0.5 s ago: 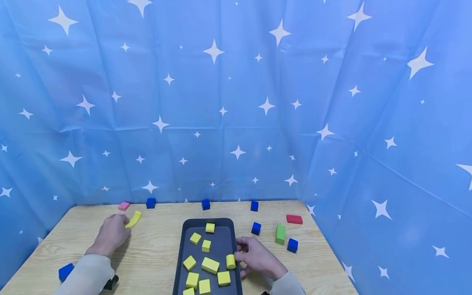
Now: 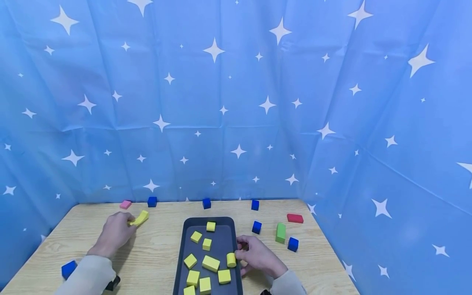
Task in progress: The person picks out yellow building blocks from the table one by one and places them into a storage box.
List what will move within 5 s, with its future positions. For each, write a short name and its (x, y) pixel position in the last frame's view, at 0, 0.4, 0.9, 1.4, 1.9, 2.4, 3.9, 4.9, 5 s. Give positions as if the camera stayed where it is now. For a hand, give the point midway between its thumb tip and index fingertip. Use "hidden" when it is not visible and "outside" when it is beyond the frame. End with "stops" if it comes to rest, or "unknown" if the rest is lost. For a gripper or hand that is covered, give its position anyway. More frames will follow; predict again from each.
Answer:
long curved yellow block: (139, 219) (145, 217) (158, 215) (174, 216) (187, 218) (202, 222) (221, 232) (222, 241) (222, 241)
left hand: (138, 223) (144, 221) (158, 221) (175, 222) (187, 225) (204, 229) (224, 238) (220, 236) (219, 236)

